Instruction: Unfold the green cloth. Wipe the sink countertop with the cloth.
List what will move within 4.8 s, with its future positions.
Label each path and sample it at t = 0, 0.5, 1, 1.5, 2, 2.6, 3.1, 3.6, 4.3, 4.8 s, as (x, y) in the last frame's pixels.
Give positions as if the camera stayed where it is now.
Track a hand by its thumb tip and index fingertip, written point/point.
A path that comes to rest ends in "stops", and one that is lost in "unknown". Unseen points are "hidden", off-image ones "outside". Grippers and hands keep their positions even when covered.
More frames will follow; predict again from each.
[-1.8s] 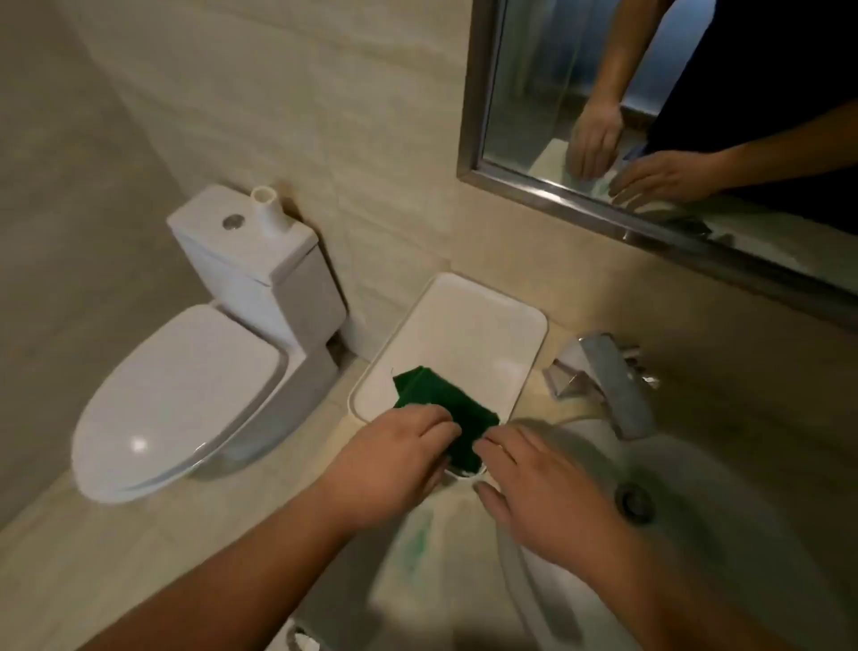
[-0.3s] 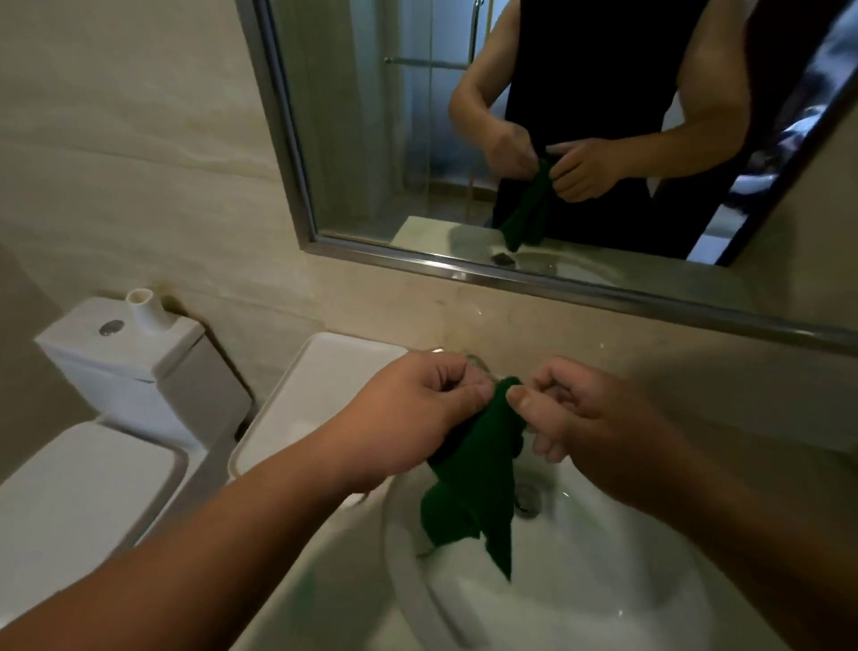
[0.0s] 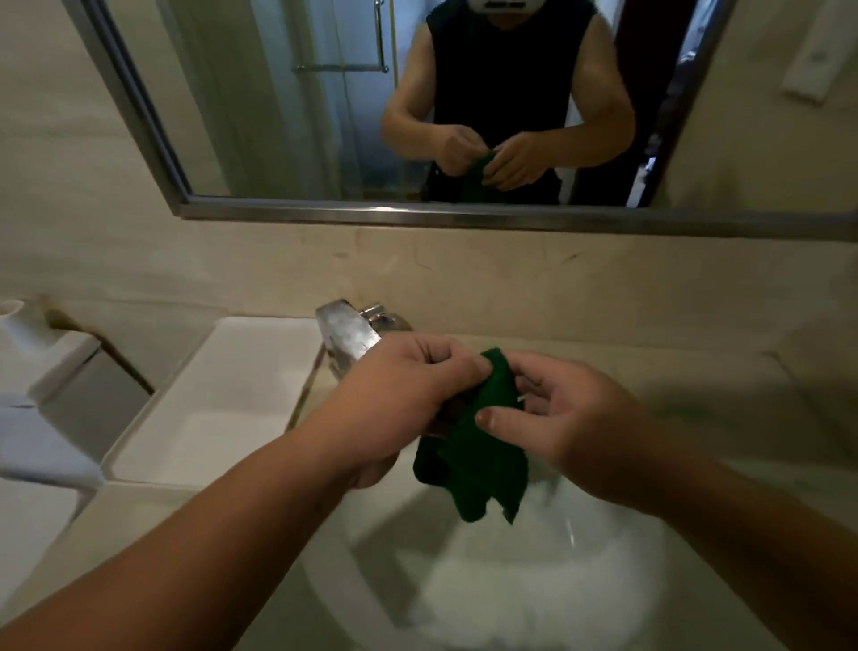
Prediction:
green cloth: (479, 443) outside outside hidden outside outside outside (668, 593) outside outside
left hand: (479, 367)/(481, 395) (617, 574)/(608, 566) outside outside outside outside outside outside outside outside
right hand: (486, 420)/(466, 383) outside/(652, 650) outside unknown

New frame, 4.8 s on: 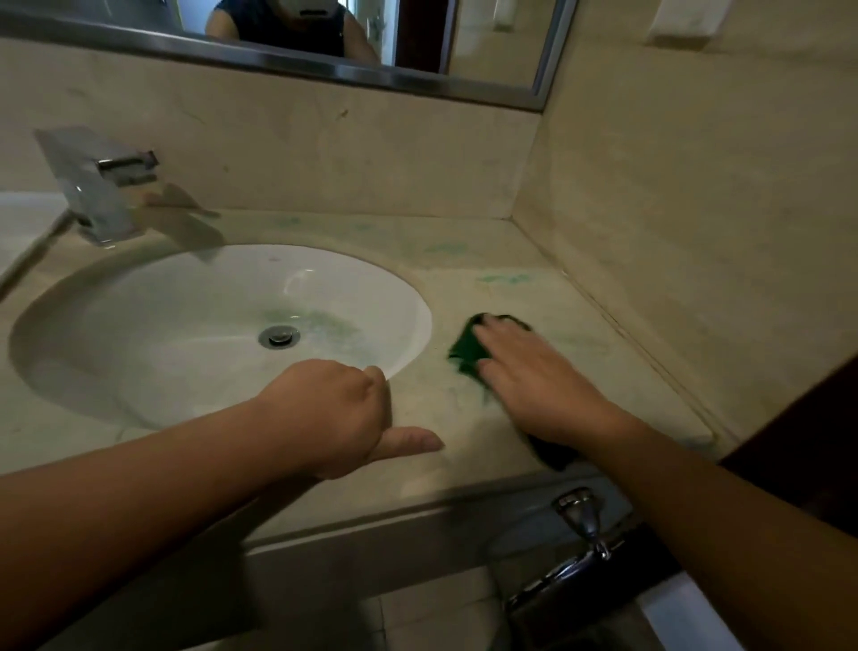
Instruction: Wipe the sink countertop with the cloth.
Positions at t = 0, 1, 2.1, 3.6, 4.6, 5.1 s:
green cloth: (489, 362) (567, 374) (543, 289) (485, 273) (498, 250) (364, 295)
left hand: (434, 438)/(359, 404) (440, 441)/(359, 410) (470, 360)/(451, 307) (446, 346)/(433, 344) (415, 303)/(425, 259) (333, 284)/(350, 229)
right hand: (494, 357)/(488, 330) (553, 368)/(566, 334) (540, 282)/(539, 285) (492, 244)/(479, 230) (497, 242)/(496, 235) (369, 274)/(345, 275)

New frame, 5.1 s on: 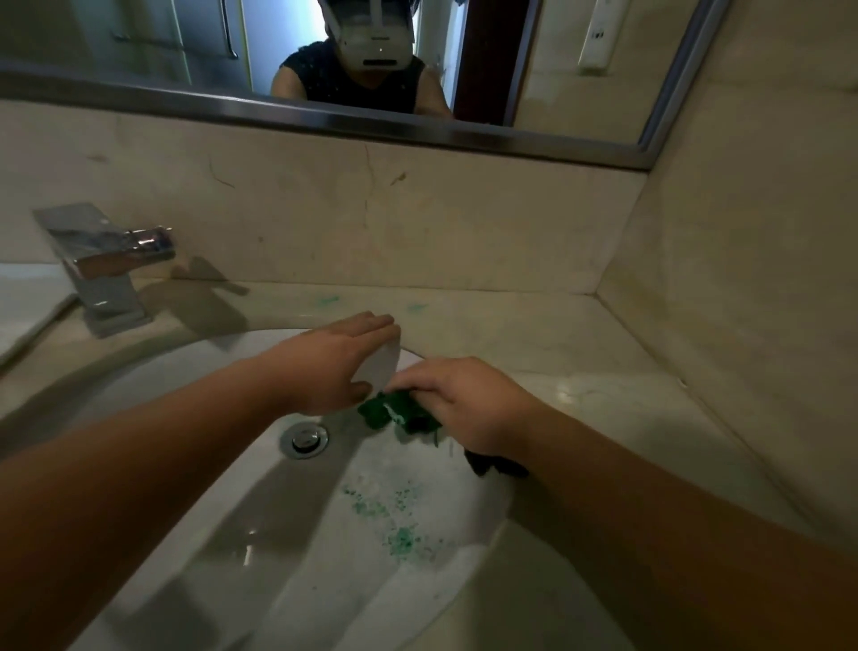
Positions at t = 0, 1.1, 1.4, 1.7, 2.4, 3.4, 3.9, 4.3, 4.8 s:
green cloth: (413, 416) (567, 337) (430, 346) (481, 322) (385, 306) (421, 308) (352, 350) (375, 288) (352, 287)
left hand: (374, 386)/(399, 316) (362, 386)/(392, 327) (363, 385)/(394, 323) (292, 374)/(333, 314) (259, 360)/(301, 296) (242, 367)/(285, 304) (239, 361)/(280, 297) (194, 371)/(237, 302) (187, 363)/(236, 303)
right hand: (421, 389)/(389, 386) (559, 329)/(553, 313) (441, 364)/(414, 346) (484, 305)/(457, 287) (386, 307)/(380, 293) (420, 286)/(397, 274) (360, 326)/(323, 317) (379, 285)/(374, 271) (364, 290)/(347, 276)

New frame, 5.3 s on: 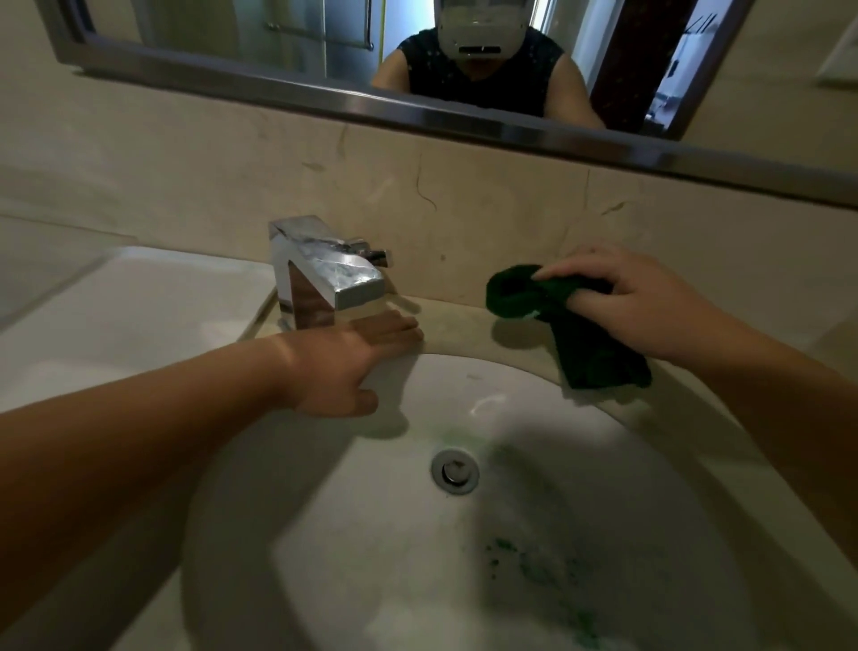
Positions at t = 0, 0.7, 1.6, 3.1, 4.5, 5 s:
green cloth: (570, 322) (531, 309) (537, 336) (744, 512) outside outside
left hand: (374, 398)/(418, 326) (359, 404)/(409, 335) (346, 404)/(378, 342) (453, 548)/(482, 465) outside outside
right hand: (564, 288)/(532, 274) (534, 274)/(500, 250) (557, 339)/(539, 318) (742, 507)/(702, 463) outside outside

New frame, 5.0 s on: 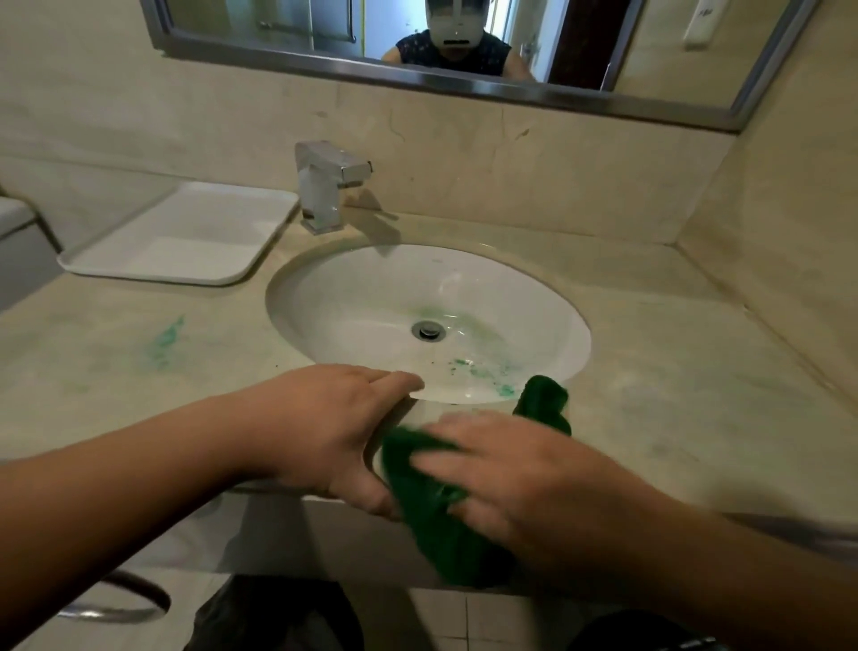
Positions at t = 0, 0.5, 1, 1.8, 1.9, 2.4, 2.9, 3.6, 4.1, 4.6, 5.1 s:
green cloth: (449, 497) (447, 431) (486, 320) (425, 334) (421, 335) (311, 301) (424, 418) (381, 379) outside (180, 365) (275, 269)
left hand: (414, 513)/(432, 381) (412, 514)/(428, 340) (486, 352)/(467, 305) (458, 275)/(416, 263) (461, 278)/(407, 262) (316, 291)/(334, 257) (406, 431)/(449, 390) (361, 372)/(395, 336) outside (231, 405)/(258, 328) (256, 231)/(267, 179)
right hand: (459, 504)/(423, 461) (437, 418)/(403, 396) (489, 227)/(477, 258) (433, 307)/(431, 326) (433, 309)/(427, 328) (433, 268)/(420, 308) (452, 369)/(436, 373) (453, 377)/(438, 378) (323, 454)/(304, 362) (330, 427)/(324, 332) (396, 347)/(390, 287)

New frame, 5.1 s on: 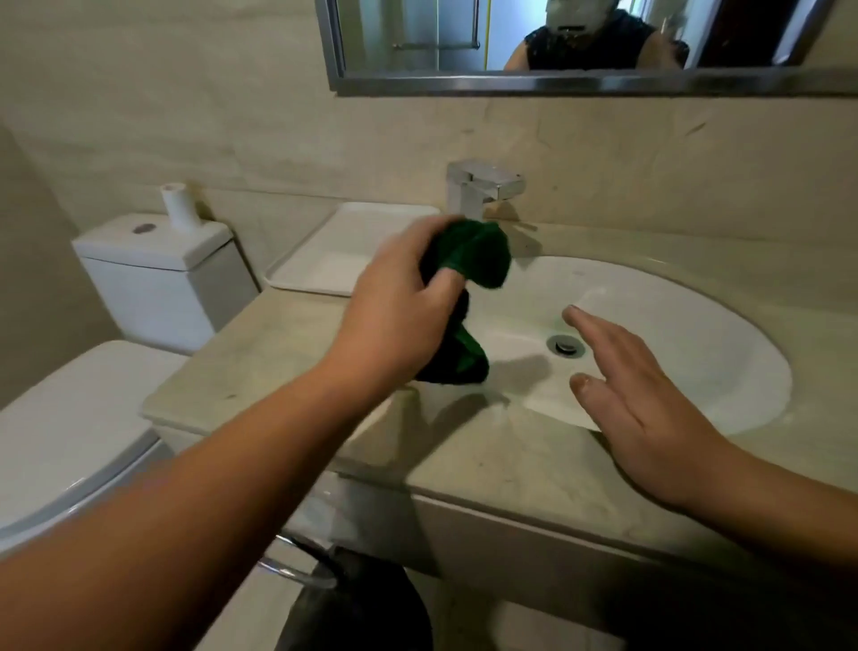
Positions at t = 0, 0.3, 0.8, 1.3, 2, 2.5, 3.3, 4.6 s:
green cloth: (459, 295) (169, 326) (237, 347) (490, 346) (283, 341) (498, 378) (462, 348) (261, 345)
left hand: (446, 261)/(456, 211) (175, 275)/(180, 249) (265, 342)/(243, 304) (482, 331)/(506, 305) (283, 359)/(301, 313) (484, 381)/(521, 356) (445, 349)/(478, 313) (252, 360)/(275, 320)
right hand: (577, 377)/(563, 312) (529, 466)/(504, 373) (498, 491)/(484, 375) (511, 488)/(492, 378) (512, 508)/(484, 384) (515, 495)/(504, 382) (513, 494)/(502, 383) (516, 497)/(508, 392)

